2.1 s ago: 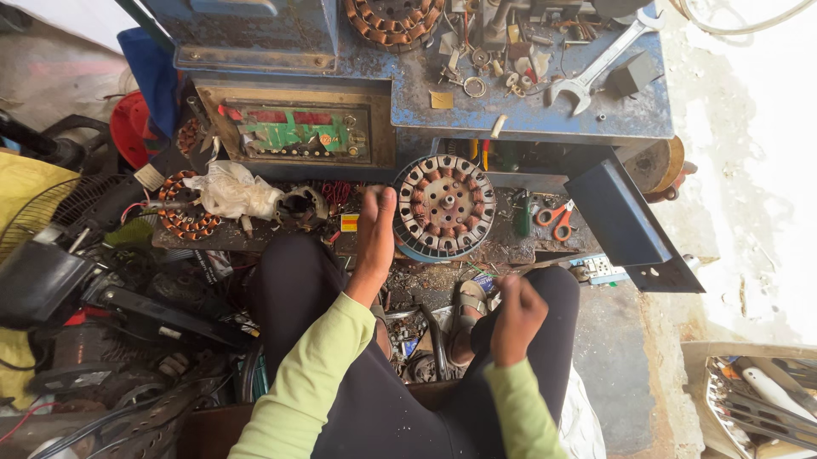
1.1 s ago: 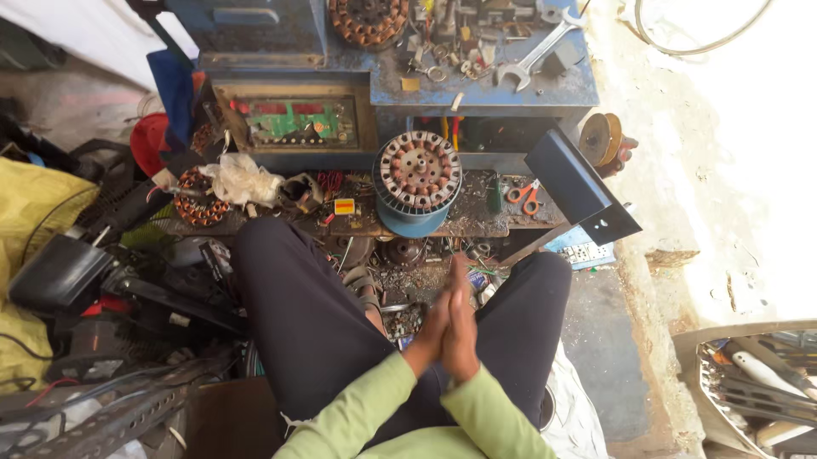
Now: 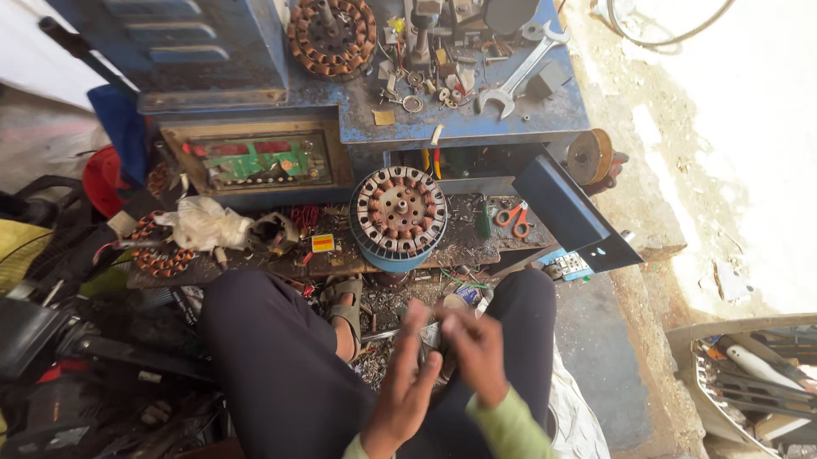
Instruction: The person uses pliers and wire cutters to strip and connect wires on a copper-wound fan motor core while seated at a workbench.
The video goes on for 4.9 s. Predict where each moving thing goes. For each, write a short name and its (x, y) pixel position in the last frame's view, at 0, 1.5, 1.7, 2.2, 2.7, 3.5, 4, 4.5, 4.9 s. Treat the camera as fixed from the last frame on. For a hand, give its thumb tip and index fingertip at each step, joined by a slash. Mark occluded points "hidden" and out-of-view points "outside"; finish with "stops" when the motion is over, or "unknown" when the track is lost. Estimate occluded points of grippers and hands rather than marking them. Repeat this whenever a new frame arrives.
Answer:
teal-handled long-nose pliers: hidden (489, 168) (514, 236) (468, 255) (450, 245) (446, 247) (442, 256) (441, 263) (478, 280)
fan motor stator with white slots and copper coils: (401, 210) (421, 210) (422, 226) (409, 217) (411, 219) (408, 217) (403, 213) stops
left hand: (438, 351)/(429, 308) (448, 245)/(445, 182) (440, 240)/(440, 182) (429, 189)/(430, 182) (430, 180)/(428, 178) (428, 182)/(429, 176) (431, 204)/(422, 170) (421, 182)/(419, 170) (416, 178)/(417, 169)
right hand: (445, 321)/(437, 309) (493, 180)/(492, 164) (517, 240)/(520, 217) (476, 266)/(466, 237) (454, 252)/(438, 223) (453, 257)/(440, 222) (445, 256)/(452, 229) (437, 295)/(435, 280) (471, 318)/(462, 287)

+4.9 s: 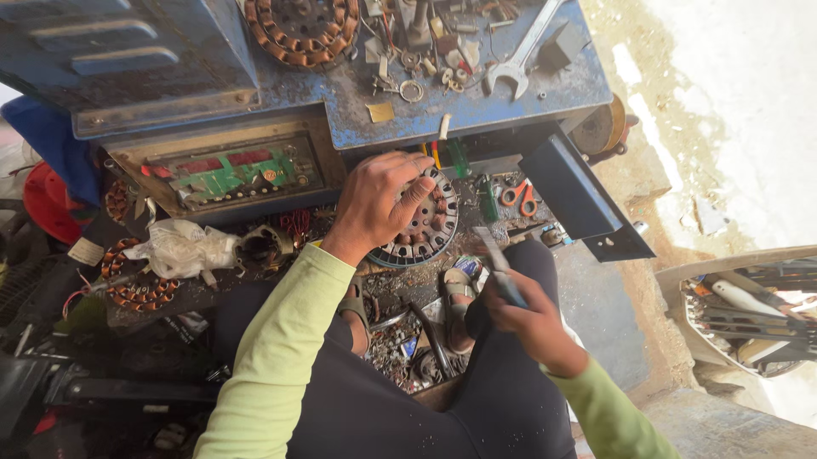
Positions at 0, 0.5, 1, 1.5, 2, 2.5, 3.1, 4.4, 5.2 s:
teal-handled long-nose pliers: (502, 272) (550, 388) (535, 415) (513, 342) (486, 286) (482, 280) (459, 271) (461, 266) (460, 258)
fan motor stator with white slots and copper coils: (412, 218) (411, 206) (405, 198) (413, 227) (409, 225) (404, 228) (401, 227) (405, 218) (402, 228)
left hand: (435, 180)/(428, 162) (437, 210)/(422, 176) (425, 201)/(424, 194) (455, 195)/(454, 185) (448, 182)/(437, 174) (436, 178)/(429, 175) stops
right hand: (498, 313)/(485, 281) (545, 389)/(547, 394) (531, 407)/(524, 402) (542, 391)/(504, 330) (498, 317)/(487, 268) (499, 306)/(476, 259) (489, 305)/(457, 261) (468, 279)/(465, 251) (461, 267)/(463, 252)

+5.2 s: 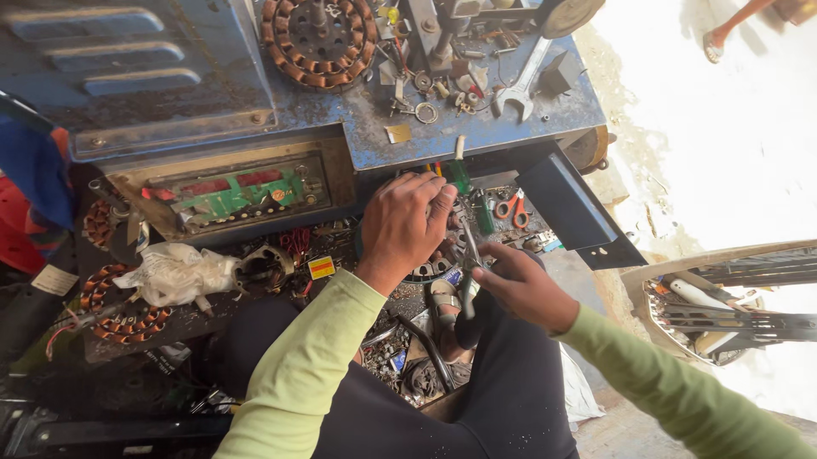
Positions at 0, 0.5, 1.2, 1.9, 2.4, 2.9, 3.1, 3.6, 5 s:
teal-handled long-nose pliers: (472, 265) (474, 268) (532, 296) (515, 419) (547, 432) (505, 309) (492, 287) (480, 258) (467, 270)
fan motor stator with white slots and copper coils: (424, 238) (423, 237) (431, 236) (412, 203) (447, 219) (420, 232) (420, 230) (416, 228) (416, 235)
left hand: (454, 186)/(445, 183) (452, 186)/(444, 183) (453, 181)/(443, 182) (429, 172)/(418, 161) (463, 197)/(462, 180) (442, 194)/(431, 180) (444, 196)/(431, 181) (450, 197)/(443, 180) (444, 196)/(437, 183)
right hand: (476, 274)/(473, 259) (496, 298)/(481, 296) (531, 333)/(518, 307) (512, 430)/(505, 421) (544, 420)/(539, 419) (519, 336)/(513, 298) (508, 313)/(497, 271) (498, 278)/(490, 252) (500, 302)/(468, 285)

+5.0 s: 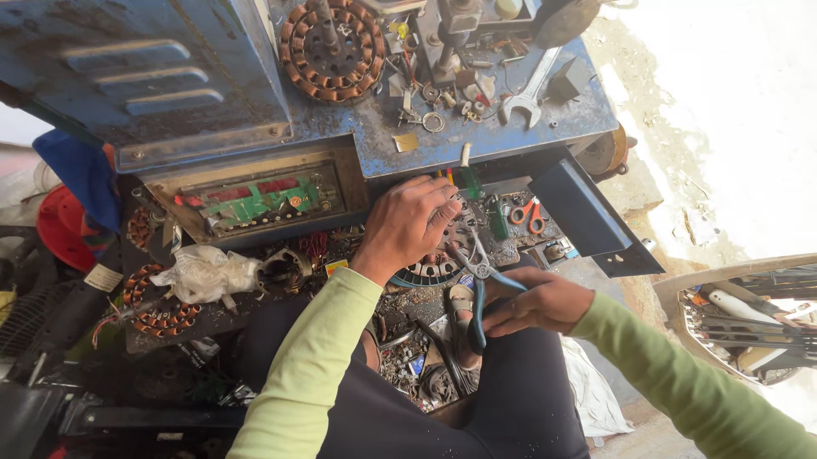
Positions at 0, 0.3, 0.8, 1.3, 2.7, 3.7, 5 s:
teal-handled long-nose pliers: (483, 275) (496, 265) (489, 274) (491, 268) (542, 422) (513, 346) (503, 286)
left hand: (459, 204)/(453, 191) (474, 219)/(455, 191) (461, 225)/(457, 187) (464, 209)/(455, 186) (448, 199)/(434, 192) (462, 217)/(455, 193) (466, 211)/(456, 190)
right hand: (515, 309)/(483, 291) (531, 287)/(517, 273) (523, 307)/(478, 284) (513, 300)/(493, 268) (530, 415)/(537, 427) (547, 388)/(496, 341) (523, 319)/(494, 299)

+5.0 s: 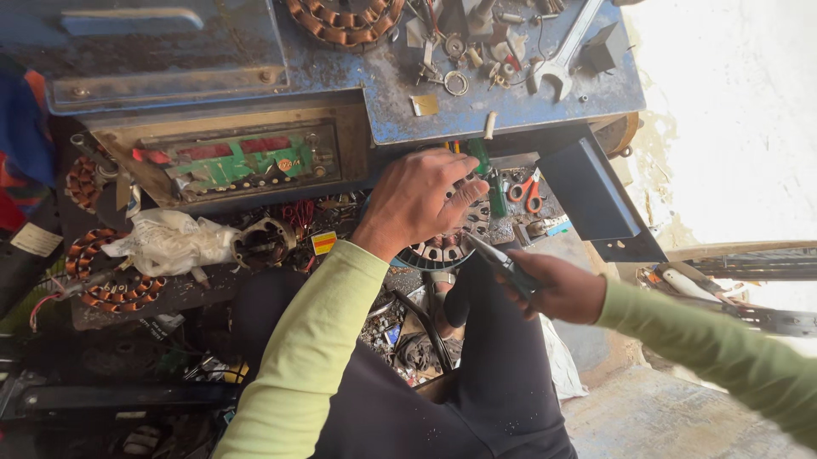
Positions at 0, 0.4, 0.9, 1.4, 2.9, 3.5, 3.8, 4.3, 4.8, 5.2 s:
teal-handled long-nose pliers: (507, 266) (497, 272) (493, 257) (494, 268) (488, 258) (478, 265) (474, 263) (482, 256) (481, 258) (468, 260)
fan motor stator with white slots and copper coils: (438, 221) (442, 234) (443, 225) (447, 221) (437, 230) (447, 216) (447, 214) (449, 219) (452, 216) (454, 215)
left hand: (487, 189)/(473, 164) (479, 186)/(471, 172) (480, 179)/(469, 164) (472, 175)/(470, 163) (475, 183)/(466, 166) (478, 181)/(466, 160) (495, 213)/(459, 162) (502, 220)/(470, 160) (487, 202)/(471, 160) (477, 179)/(470, 162)
right hand: (526, 302)/(496, 280) (511, 295)/(495, 270) (508, 280)/(496, 250) (497, 284)/(485, 237) (491, 267)/(488, 257) (478, 271)/(484, 244) (469, 282)/(488, 259) (481, 256)/(469, 244) (511, 304)/(457, 280) (471, 306)/(473, 295)

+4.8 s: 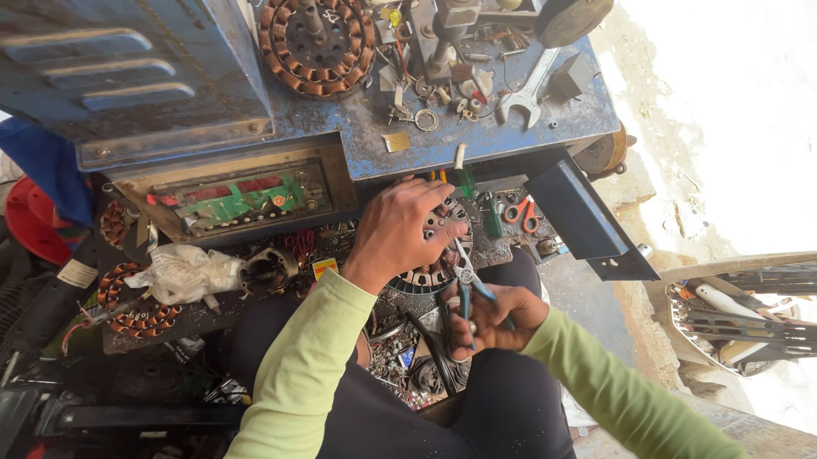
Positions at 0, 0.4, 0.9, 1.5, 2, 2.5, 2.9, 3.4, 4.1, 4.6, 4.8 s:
teal-handled long-nose pliers: (467, 279) (459, 281) (491, 293) (512, 366) (524, 409) (519, 405) (495, 422) (535, 387) (483, 298) (456, 280) (445, 277)
fan motor stator with white slots and copper coils: (425, 242) (426, 241) (424, 249) (440, 226) (452, 212) (452, 212) (452, 212) (452, 212) (410, 236) stops
left hand: (464, 227)/(449, 189) (453, 207)/(447, 191) (444, 202)/(443, 190) (459, 290)/(463, 256) (418, 255)/(420, 250) (570, 369)/(563, 359) (527, 377)/(524, 358) (556, 292)/(550, 277) (441, 215)/(442, 185) (448, 214)/(430, 183) (445, 203)/(429, 181)
right hand: (497, 322)/(447, 301) (464, 325)/(466, 315) (490, 334)/(488, 318) (555, 379)/(549, 385) (507, 418)/(500, 416) (503, 408)/(505, 404) (491, 425)/(490, 403) (546, 383)/(529, 374) (494, 323)/(490, 285) (472, 303)/(463, 266) (456, 300)/(451, 262)

